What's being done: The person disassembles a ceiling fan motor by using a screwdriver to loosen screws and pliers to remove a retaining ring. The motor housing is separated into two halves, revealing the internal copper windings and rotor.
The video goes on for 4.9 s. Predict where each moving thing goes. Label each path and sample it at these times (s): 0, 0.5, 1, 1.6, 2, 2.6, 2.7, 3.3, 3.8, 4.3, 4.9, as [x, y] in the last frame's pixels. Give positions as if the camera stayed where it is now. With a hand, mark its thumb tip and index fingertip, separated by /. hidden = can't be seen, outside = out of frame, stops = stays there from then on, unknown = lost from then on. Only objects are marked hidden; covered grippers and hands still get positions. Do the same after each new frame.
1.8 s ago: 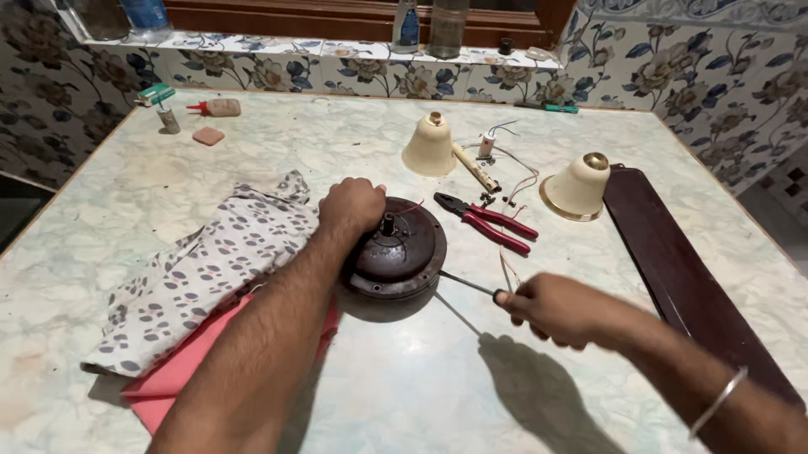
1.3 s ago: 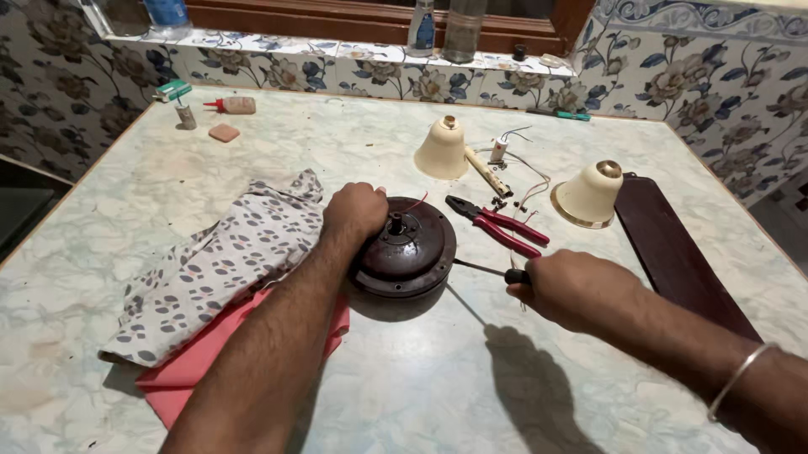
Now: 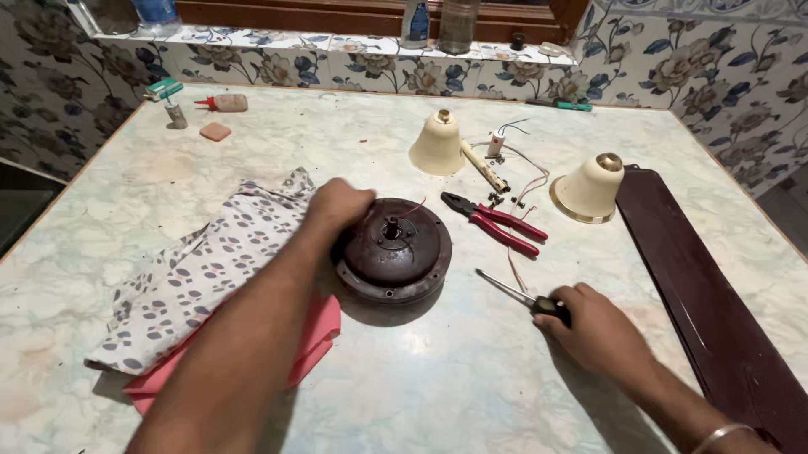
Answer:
motor housing half with copper windings: [394, 247] [394, 247] [392, 248] [394, 249] [389, 248] [394, 257] [395, 258] [400, 262] [405, 264] [409, 245] [422, 246]
left hand: [373, 193]/[351, 202] [355, 208]/[347, 225] [358, 210]/[351, 225] [354, 208]/[347, 226] [332, 213]/[353, 211] [339, 214]/[355, 227] [341, 222]/[357, 229] [354, 222]/[357, 223] [361, 219]/[357, 213] [362, 195]/[364, 198] [366, 200]/[364, 187]
right hand: [537, 317]/[552, 307] [449, 217]/[452, 241] [427, 222]/[445, 240] [443, 212]/[443, 234] [443, 205]/[428, 203] [447, 214]/[432, 207] [447, 216]/[433, 209] [458, 221]/[440, 218] [456, 220]/[440, 214] [467, 203]/[451, 193] [444, 221]/[461, 189]

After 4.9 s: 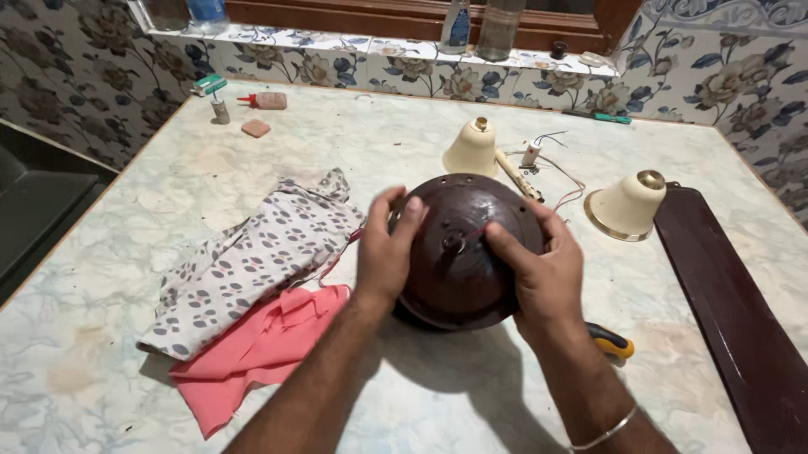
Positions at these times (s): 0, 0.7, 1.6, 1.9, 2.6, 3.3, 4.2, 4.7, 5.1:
motor housing half with copper windings: [465, 251] [434, 255] [430, 223] [432, 185] [414, 162] [411, 169] stops
motor housing half with silver rotor ring: [423, 323] [423, 323] [423, 323] [423, 323] [423, 323] [423, 323] [423, 323] [423, 323] [447, 275]
left hand: [412, 201]/[407, 187] [371, 209]/[452, 230] [369, 192]/[403, 185] [376, 155]/[400, 153] [372, 146]/[377, 134] [370, 148]/[377, 141] [382, 253]/[376, 254] [382, 262]/[380, 255] [427, 304]/[420, 281]
right hand: [493, 228]/[509, 197] [448, 294]/[437, 264] [489, 259]/[475, 205] [482, 209]/[482, 169] [456, 175]/[460, 139] [451, 180]/[454, 148] [509, 270]/[520, 261] [506, 275]/[511, 268] [507, 281]/[511, 272]

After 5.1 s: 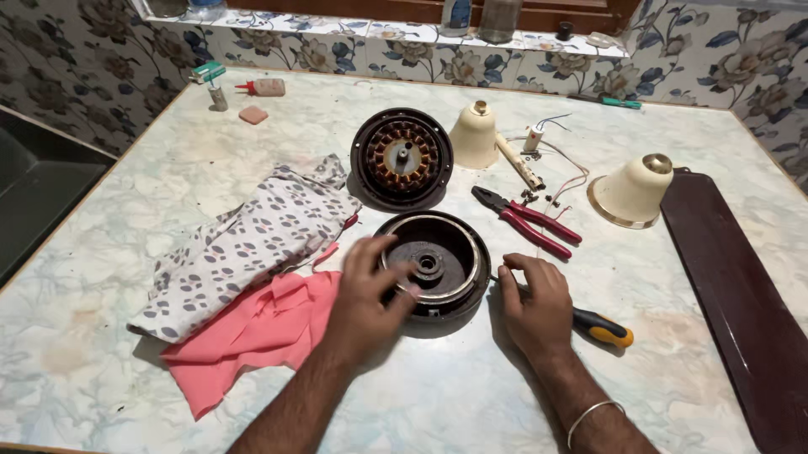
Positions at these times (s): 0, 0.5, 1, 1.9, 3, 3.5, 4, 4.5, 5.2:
motor housing half with silver rotor ring: [429, 262] [429, 265] [429, 268] [426, 266] [433, 275] stops
left hand: [418, 292]/[412, 269] [428, 308]/[418, 293] [429, 311]/[421, 293] [422, 306]/[416, 296] [431, 313]/[387, 227] [418, 316]/[394, 232] [432, 319]/[396, 235] [429, 324]/[395, 236] [387, 262]/[385, 236]
right hand: [502, 270]/[507, 261] [492, 276]/[497, 259] [478, 290]/[471, 265] [468, 300]/[471, 272] [445, 316]/[454, 309] [416, 332]/[438, 314] [400, 343]/[433, 325] [401, 336]/[436, 325] [392, 310]/[420, 313]

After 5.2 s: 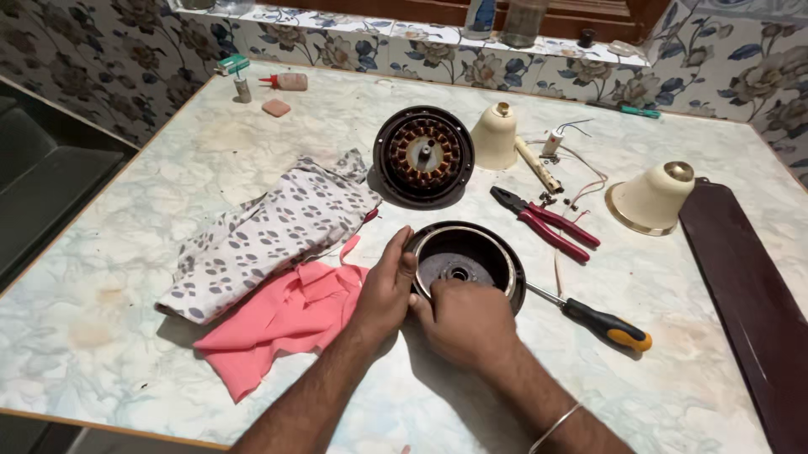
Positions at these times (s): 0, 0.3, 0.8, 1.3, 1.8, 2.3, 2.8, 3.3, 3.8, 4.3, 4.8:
red-handled pliers: [539, 219] [539, 219] [539, 219] [539, 219] [539, 219] [539, 219] [539, 219] [539, 219] [539, 219] [539, 219] [571, 229]
motor housing half with silver rotor ring: [463, 271] [462, 271] [464, 271] [464, 273] [464, 277] [471, 249] [465, 272] [488, 261] [500, 263] [497, 261] [482, 263]
left hand: [412, 255]/[406, 231] [409, 249]/[404, 231] [403, 259]/[410, 236] [407, 258]/[416, 243] [413, 249]/[429, 243] [423, 232]/[426, 195] [439, 225]/[446, 230] [483, 243]/[467, 219] [503, 268]/[483, 233] [523, 258]/[517, 224] [485, 226]/[475, 212]
right hand: [414, 302]/[440, 307] [407, 317]/[439, 313] [394, 312]/[437, 307] [428, 291]/[446, 278] [481, 256]/[490, 234] [509, 236]/[518, 207] [496, 240]/[505, 217] [537, 242]/[498, 242] [540, 243]/[511, 240] [542, 248]/[503, 256] [546, 253]/[560, 211]

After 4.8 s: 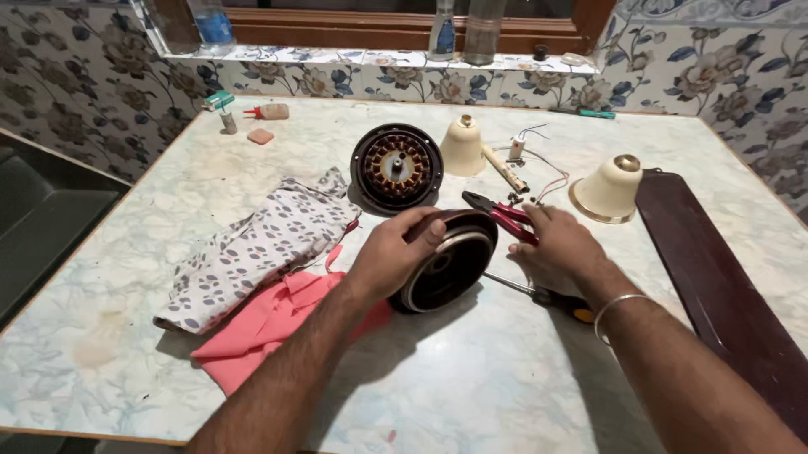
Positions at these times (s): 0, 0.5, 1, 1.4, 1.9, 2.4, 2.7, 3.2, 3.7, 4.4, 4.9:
red-handled pliers: [509, 218] [504, 214] [583, 290] [529, 355] [520, 347] [528, 368] [534, 363] [538, 375] [541, 370] [533, 362] [535, 349]
motor housing half with silver rotor ring: [447, 261] [449, 260] [454, 268] [461, 268] [466, 271] [478, 276] [480, 274] [502, 274] [510, 271] [515, 264] [508, 264]
left hand: [444, 226]/[439, 216] [452, 233]/[445, 219] [456, 244]/[454, 225] [464, 246]/[458, 224] [471, 259]/[467, 234] [491, 272]/[481, 240] [490, 274]/[483, 244] [527, 265]/[505, 258] [531, 265]/[504, 258] [526, 261]/[505, 249] [522, 249]/[502, 242]
right hand: [512, 249]/[522, 210] [510, 229]/[518, 221] [602, 337]/[577, 317] [555, 393]/[528, 359] [549, 383]/[523, 356] [573, 452]/[530, 355] [569, 435]/[535, 346] [578, 445]/[505, 372] [559, 444]/[501, 370] [559, 443]/[509, 368] [561, 428]/[505, 355]

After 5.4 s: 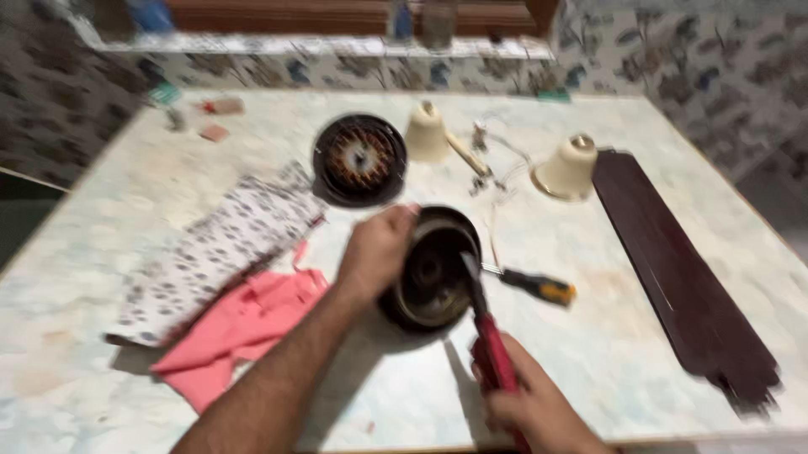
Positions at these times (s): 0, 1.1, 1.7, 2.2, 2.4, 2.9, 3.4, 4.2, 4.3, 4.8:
red-handled pliers: [487, 330] [518, 322] [498, 321] [503, 287] [473, 290] [487, 341] [484, 343] [489, 336] [503, 327] [506, 324]
motor housing half with silver rotor ring: [431, 269] [413, 257] [436, 264] [428, 237] [431, 235] [442, 249] [446, 252] [444, 252] [444, 251] [445, 242]
left hand: [414, 203]/[412, 220] [400, 221]/[394, 205] [441, 242]/[411, 253] [433, 212]/[402, 220] [431, 214]/[401, 215] [439, 242]/[416, 234] [443, 248]/[418, 241] [442, 248]/[417, 241] [443, 250]/[416, 243] [451, 228]/[440, 203]
right hand: [490, 411]/[473, 352] [498, 370]/[499, 345] [481, 366]/[495, 323] [478, 331]/[494, 289] [462, 334]/[470, 298] [471, 386]/[480, 346] [475, 381]/[478, 354] [470, 373]/[470, 341] [477, 373]/[482, 336] [478, 361]/[490, 333]

